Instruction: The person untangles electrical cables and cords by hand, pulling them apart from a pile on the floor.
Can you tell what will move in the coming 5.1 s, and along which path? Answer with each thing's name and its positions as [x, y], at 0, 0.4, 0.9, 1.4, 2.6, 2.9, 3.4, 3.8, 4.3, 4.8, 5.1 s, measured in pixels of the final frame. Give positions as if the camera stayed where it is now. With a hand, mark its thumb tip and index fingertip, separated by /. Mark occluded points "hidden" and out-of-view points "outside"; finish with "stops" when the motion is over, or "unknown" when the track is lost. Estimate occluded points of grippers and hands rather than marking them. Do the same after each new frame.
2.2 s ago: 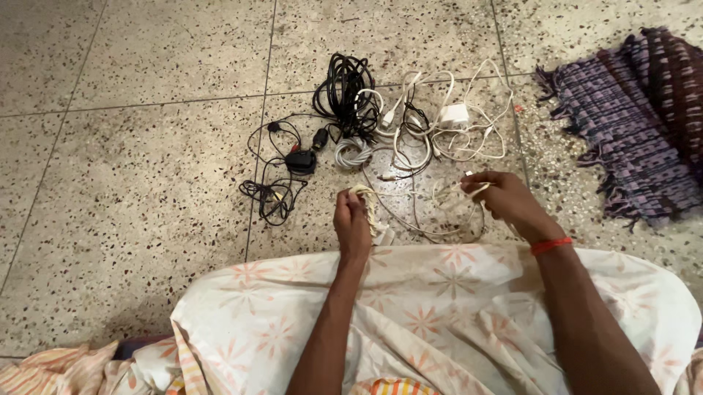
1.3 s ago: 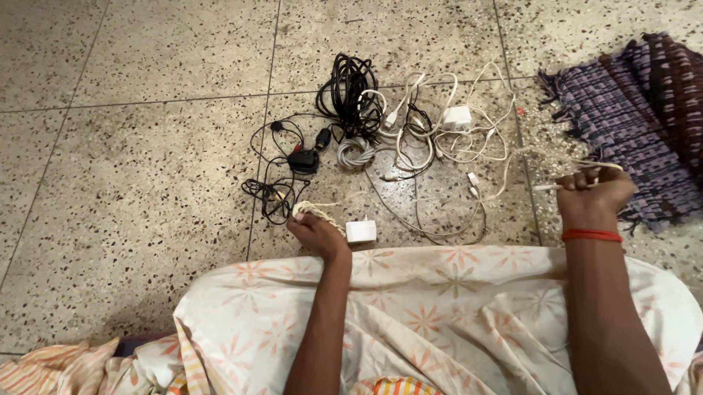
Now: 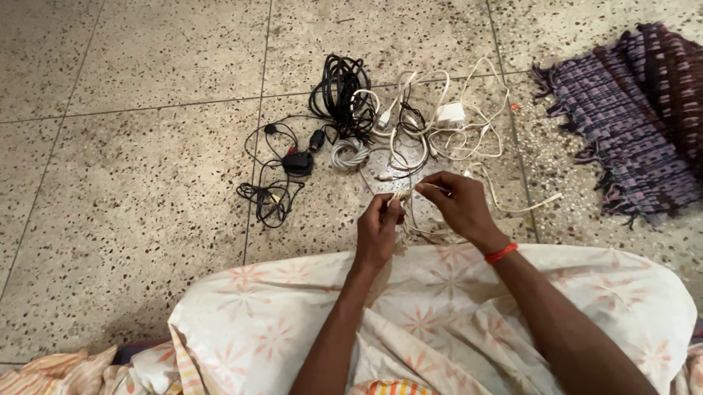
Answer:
cream charger cable with white adapter: [400, 205] [405, 208] [406, 206] [399, 210] [396, 214] [398, 221] [401, 216] [400, 214] [402, 214] [413, 216] [417, 216]
left hand: [396, 201]/[399, 203] [403, 208]/[409, 208] [398, 205]/[408, 209] [383, 203]/[383, 223] [369, 196]/[375, 225] [371, 194]/[373, 224] [381, 193]/[389, 212] [380, 194]/[385, 215] [380, 198]/[395, 200] [407, 206]/[403, 199] [403, 207]/[402, 203]
right hand: [421, 189]/[423, 185] [416, 190]/[418, 186] [421, 185]/[415, 194] [405, 195]/[401, 198] [397, 231]/[394, 211] [408, 223]/[399, 192] [401, 220]/[397, 199] [409, 202]/[403, 192] [415, 196]/[414, 198] [424, 189]/[422, 199] [422, 192]/[419, 200]

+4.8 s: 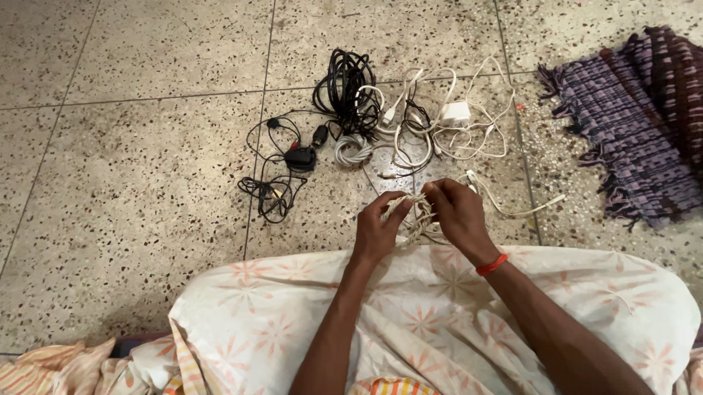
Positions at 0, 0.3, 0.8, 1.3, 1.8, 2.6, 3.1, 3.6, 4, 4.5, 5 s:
cream charger cable with white adapter: [416, 213] [420, 213] [418, 216] [417, 212] [413, 215] [407, 214] [402, 219] stops
left hand: [410, 202]/[406, 195] [406, 203]/[404, 199] [403, 208]/[414, 182] [405, 206]/[401, 192] [410, 218]/[400, 201] [402, 202]/[399, 198] [396, 200]/[391, 201] [390, 199]/[385, 203] [394, 203]/[390, 206] [392, 202]/[386, 204] [388, 202]/[383, 205]
right hand: [428, 185]/[425, 195] [425, 188]/[422, 197] [420, 191]/[416, 196] [421, 189]/[415, 192] [419, 192]/[420, 192] [451, 192]/[440, 186] [416, 228]/[404, 217] [522, 157]/[510, 161] [438, 206]/[434, 187] [408, 227]/[408, 215] [565, 159]/[560, 161]

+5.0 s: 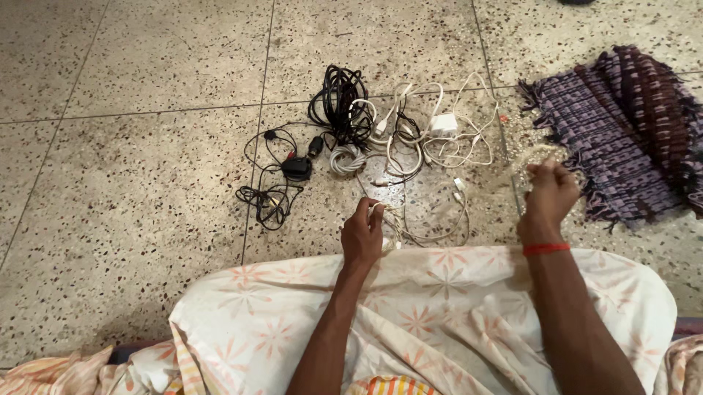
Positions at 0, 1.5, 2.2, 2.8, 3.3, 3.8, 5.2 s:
left hand: [382, 205]/[377, 208] [365, 202]/[368, 203] [374, 202]/[374, 205] [384, 204]/[381, 203] [379, 213]/[385, 203] [392, 220]/[394, 191] [395, 199]/[388, 223]
right hand: [545, 164]/[540, 166] [397, 220]/[402, 197] [398, 216]/[400, 210] [415, 199]/[414, 217] [415, 193]/[412, 208] [413, 192]/[412, 205] [409, 197]/[406, 210]

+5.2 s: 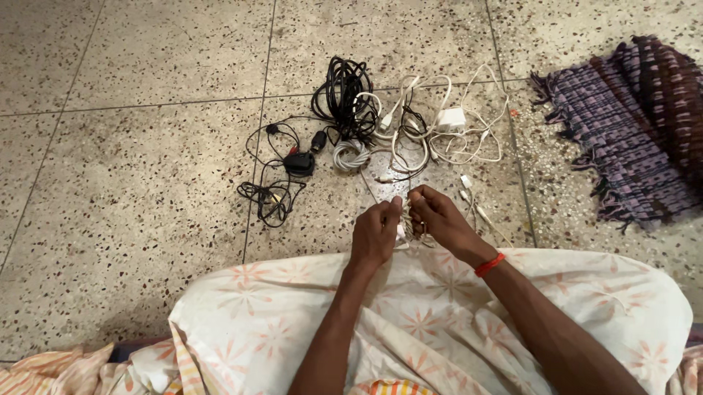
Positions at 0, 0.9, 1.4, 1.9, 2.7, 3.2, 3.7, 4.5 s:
cream charger cable with white adapter: [405, 222] [394, 222] [393, 225] [391, 227] [389, 229] [388, 225] [393, 231] [391, 220]
left hand: [400, 198]/[393, 222] [392, 202]/[374, 233] [386, 199]/[365, 231] [387, 201]/[366, 233] [384, 201]/[363, 233] [379, 197]/[363, 231] [388, 206]/[376, 236] [372, 199]/[377, 231]
right hand: [414, 195]/[411, 210] [421, 206]/[416, 214] [436, 205]/[438, 187] [457, 180]/[454, 192] [389, 263]/[395, 248] [501, 178]/[488, 172] [420, 209]/[414, 179] [398, 229]/[392, 228]

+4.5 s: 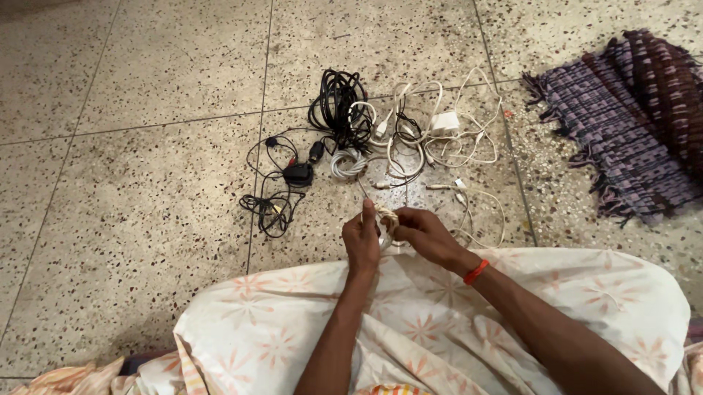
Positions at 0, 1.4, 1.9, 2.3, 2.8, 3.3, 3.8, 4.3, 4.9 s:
left hand: [367, 203]/[374, 234] [367, 201]/[380, 200] [365, 198]/[374, 203] [396, 218]/[394, 213] [380, 214]/[376, 217] [382, 210]/[378, 218] [381, 211]/[376, 221] stops
right hand: [394, 231]/[389, 230] [413, 207]/[406, 212] [413, 203]/[412, 208] [418, 198]/[433, 194] [414, 223]/[400, 204] [412, 209]/[411, 198] [537, 151]/[529, 154] [433, 187]/[434, 182] [448, 186]/[442, 188]

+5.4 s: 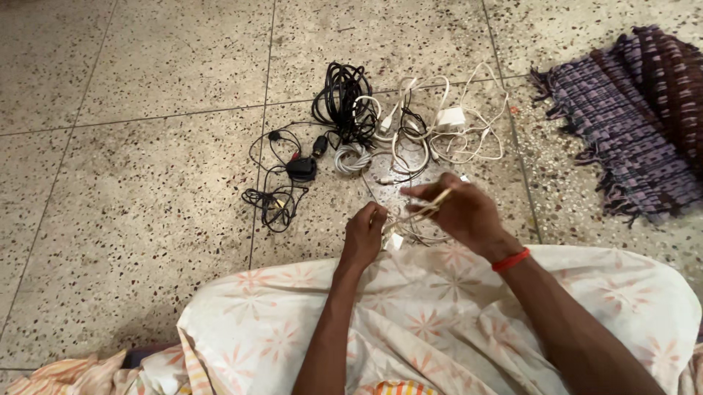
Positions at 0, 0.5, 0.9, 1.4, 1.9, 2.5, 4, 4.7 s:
cream charger cable with white adapter: [392, 229] [389, 228] [397, 225] [398, 226] [388, 214] [397, 217] [400, 221] [410, 220]
left hand: [384, 210]/[382, 214] [379, 205]/[381, 217] [390, 203]/[391, 210] [390, 202]/[393, 210] [369, 199]/[373, 209] [374, 203]/[385, 215] [386, 205]/[386, 205] [396, 218]/[400, 216]
right hand: [449, 181]/[445, 193] [484, 164]/[504, 159] [402, 210]/[396, 181] [412, 200]/[414, 197] [395, 227]/[392, 226] [403, 220]/[408, 222] [418, 218]/[418, 227] [412, 223]/[416, 208]

